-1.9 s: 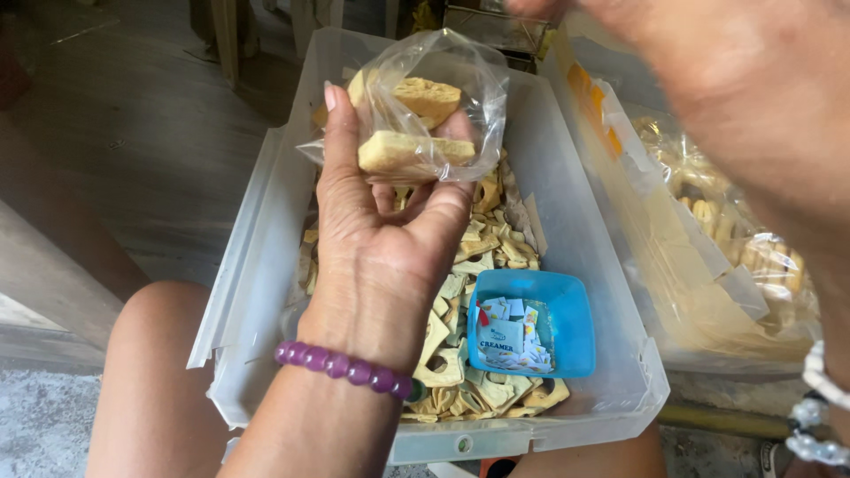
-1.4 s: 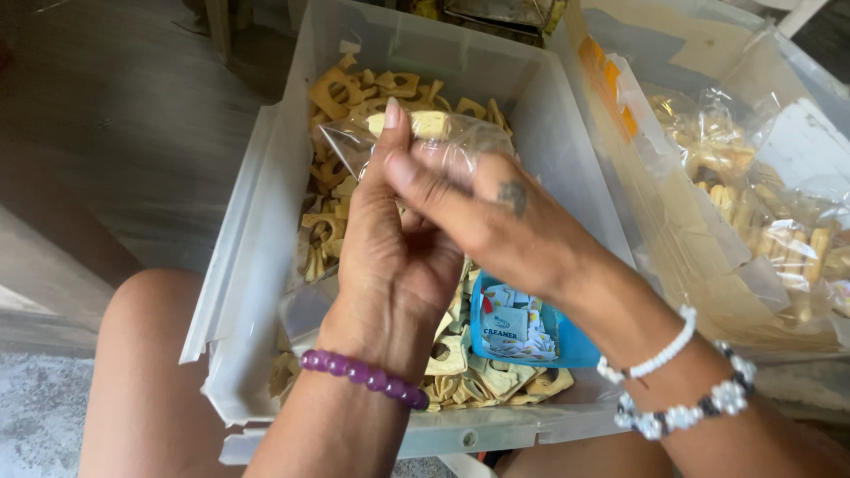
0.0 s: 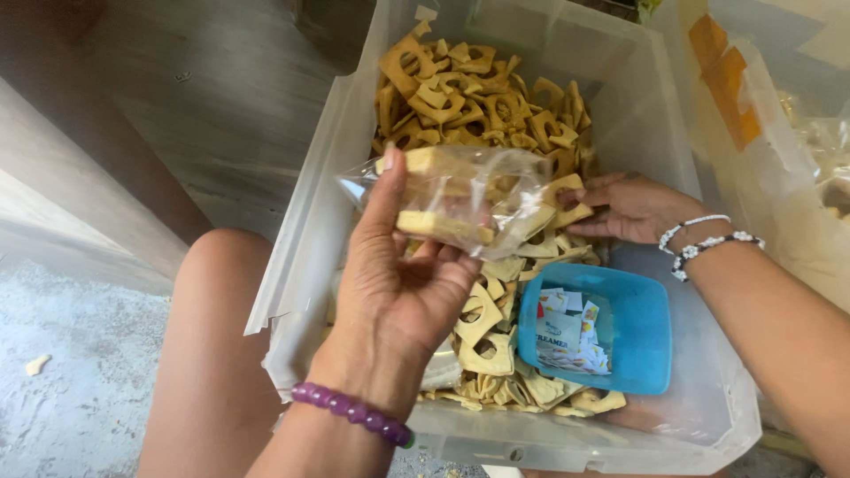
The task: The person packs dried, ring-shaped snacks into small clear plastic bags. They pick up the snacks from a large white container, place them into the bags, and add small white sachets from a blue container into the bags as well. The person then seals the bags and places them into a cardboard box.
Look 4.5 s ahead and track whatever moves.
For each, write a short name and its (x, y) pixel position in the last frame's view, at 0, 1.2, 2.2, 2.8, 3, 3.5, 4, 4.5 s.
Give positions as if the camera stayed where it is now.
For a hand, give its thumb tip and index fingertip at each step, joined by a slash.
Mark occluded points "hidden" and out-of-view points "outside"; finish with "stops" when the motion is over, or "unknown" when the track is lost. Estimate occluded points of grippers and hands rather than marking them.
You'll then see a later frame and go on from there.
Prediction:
clear plastic bag of snacks: (454, 199) (422, 177) (445, 137) (412, 186) (419, 201) (435, 213) (439, 205) (432, 190)
square ring biscuit: (567, 202) (543, 185) (490, 122) (414, 173) (424, 186) (438, 197) (441, 190) (431, 176)
left hand: (391, 161)/(429, 189) (343, 156)/(397, 183) (375, 56)/(454, 80) (355, 140)/(394, 169) (366, 158)/(406, 179) (388, 171)/(421, 193) (390, 164)/(425, 184) (382, 156)/(417, 174)
right hand: (574, 192)/(564, 193) (553, 192)/(556, 160) (525, 166)/(557, 123) (535, 119)/(533, 109) (472, 99)/(469, 93) (447, 79)/(455, 75) (397, 88)/(399, 69) (551, 82)/(552, 66)

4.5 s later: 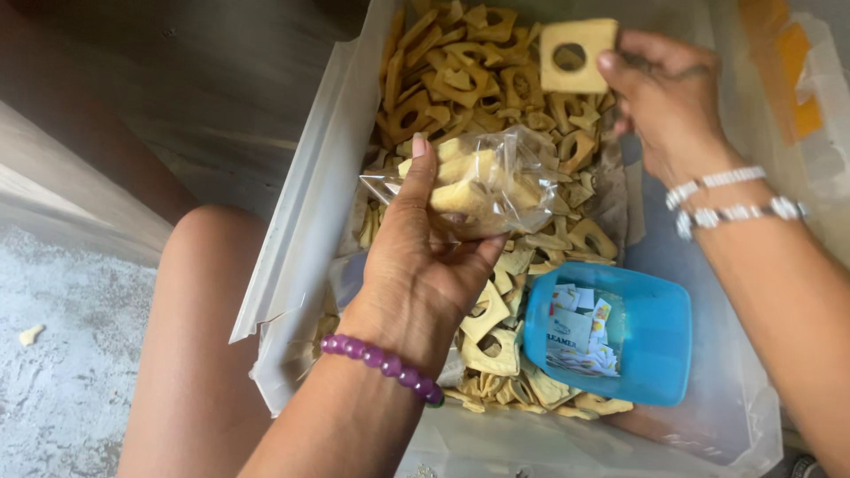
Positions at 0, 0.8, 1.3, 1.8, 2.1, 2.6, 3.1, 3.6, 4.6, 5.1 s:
clear plastic bag of snacks: (467, 183) (502, 166) (498, 152) (552, 150) (600, 141) (813, 83) outside outside hidden outside
square ring biscuit: (467, 167) (494, 138) (499, 125) (596, 120) (667, 119) outside hidden hidden hidden hidden
square ring biscuit: (578, 56) (704, 140) (726, 207) (750, 211) (819, 209) outside outside hidden hidden hidden
left hand: (417, 142)/(451, 163) (410, 132)/(473, 163) (416, 90)/(460, 124) (510, 59)/(516, 67) (579, 49)/(578, 58) unknown
right hand: (605, 66)/(606, 48) (829, 208)/outside (824, 252)/outside (809, 268)/outside outside outside outside outside outside outside

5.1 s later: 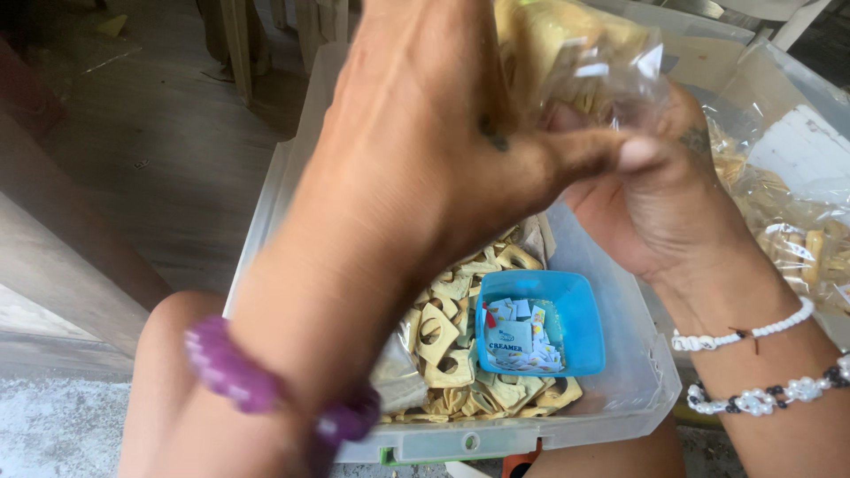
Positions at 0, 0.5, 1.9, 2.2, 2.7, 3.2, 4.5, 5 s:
clear plastic bag of snacks: (584, 60) (518, 62) (371, 209) (372, 236) (393, 281) (375, 299) (375, 295) (397, 282)
small white sachet: hidden hidden hidden hidden hidden hidden (512, 336) (529, 285)
left hand: (560, 115)/(522, 6) (557, 180)/outside (350, 195)/(373, 214) (385, 243)/(336, 233) (403, 281)/(351, 271) (390, 299)/(346, 294) (376, 286)/(347, 302) (379, 281)/(376, 290)
right hand: (583, 127)/(569, 80) (553, 145)/(524, 94) (524, 168)/(526, 169) (576, 235)/(573, 235) (520, 317)/(519, 318) (505, 315)/(511, 322) (512, 340)/(516, 336) (541, 281)/(531, 279)

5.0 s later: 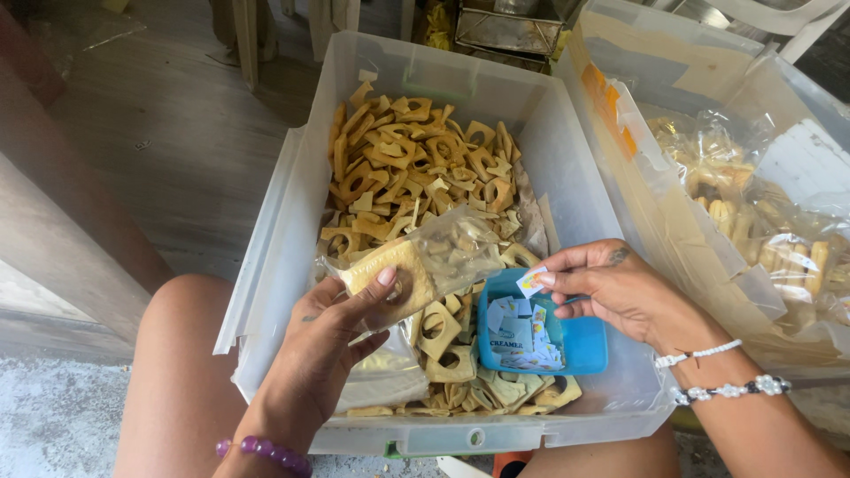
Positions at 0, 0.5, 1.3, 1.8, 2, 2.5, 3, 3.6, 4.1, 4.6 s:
clear plastic bag of snacks: (412, 268) (426, 280) (457, 193) (617, 93) (617, 93) hidden hidden hidden hidden hidden
small white sachet: (533, 281) (464, 276) hidden hidden hidden hidden hidden hidden hidden hidden
clear plastic bag: hidden hidden hidden (371, 348) (383, 293) (431, 247) (443, 256) (476, 269) (485, 220) (414, 137)
left hand: (388, 270)/(382, 281) (402, 289)/(403, 283) (452, 164)/(454, 181) (378, 360)/(366, 342) (378, 287)/(376, 291) (372, 181)/(405, 209) (448, 202)/(448, 209) (448, 241)/(445, 236) (406, 141)/(417, 156) (351, 181)/(417, 211)
right hand: (545, 278)/(535, 276) (493, 271)/(485, 259) (473, 277)/(466, 279) (463, 290)/(458, 291) (460, 281)/(446, 279) (476, 224)/(475, 222) (460, 241)/(457, 227) (517, 247)/(522, 235) (560, 205)/(521, 179) (489, 174)/(462, 153)

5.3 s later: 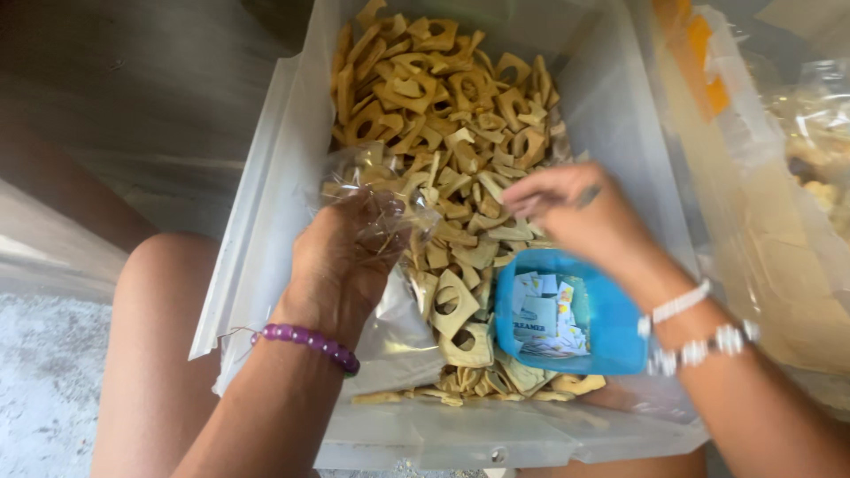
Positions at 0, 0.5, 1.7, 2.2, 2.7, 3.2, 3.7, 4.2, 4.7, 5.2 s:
clear plastic bag: (375, 197) (376, 251) (410, 175) (409, 134) (379, 157) (386, 181) (378, 194) (373, 193) (384, 188) (396, 204)
pale ring biscuit piece: hidden hidden hidden (496, 159) (519, 170) (508, 179) hidden hidden hidden hidden
left hand: (362, 197)/(373, 189) (367, 229)/(385, 228) (396, 162)/(407, 159) (392, 118)/(402, 117) (351, 143)/(365, 133) (364, 165)/(375, 156) (352, 177)/(367, 172) (347, 181)/(357, 173) (357, 171)/(369, 166) (371, 182)/(382, 177)
right hand: (533, 210)/(505, 201) (520, 148)/(524, 149) (477, 184)/(513, 167) (488, 197)/(514, 152) (505, 172)/(527, 167) (500, 186)/(515, 182) (466, 194)/(497, 176) (478, 172)/(481, 188) (467, 88)/(473, 97) (495, 74)/(496, 82)

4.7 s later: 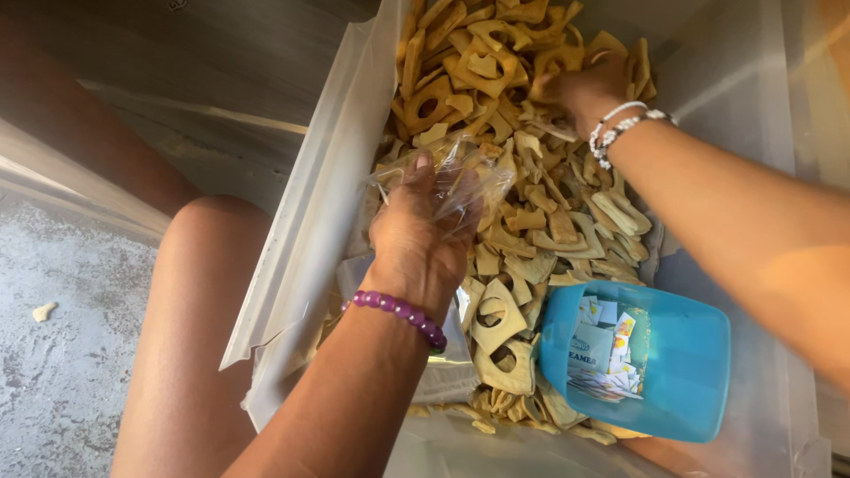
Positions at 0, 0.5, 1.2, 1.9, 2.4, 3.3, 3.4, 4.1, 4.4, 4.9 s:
clear plastic bag: (445, 183) (455, 205) (449, 217) (457, 182) (491, 126) (536, 42) (540, 55) (608, 51) (583, 57) (650, 167)
square ring biscuit: hidden hidden (591, 218) (576, 218) (579, 209) (650, 144) (639, 147) (629, 106) (628, 96) (549, 120)
left hand: (417, 161)/(431, 155) (431, 176)/(444, 170) (429, 199)/(439, 192) (438, 169)/(453, 167) (478, 110)/(486, 102) (551, 37)/(540, 1) (554, 17)/outside (642, 12)/(595, 29) (600, 45)/(543, 77) outside/(659, 60)
right hand: (553, 68)/(557, 79) (587, 52)/(586, 62) (578, 212)/(577, 176) (601, 211)/(592, 194) (651, 215)/(618, 198) (725, 163)/(696, 154) (741, 160)/(694, 155) (711, 154)/(647, 141) (697, 143)/(655, 140) (613, 214)/(673, 165)

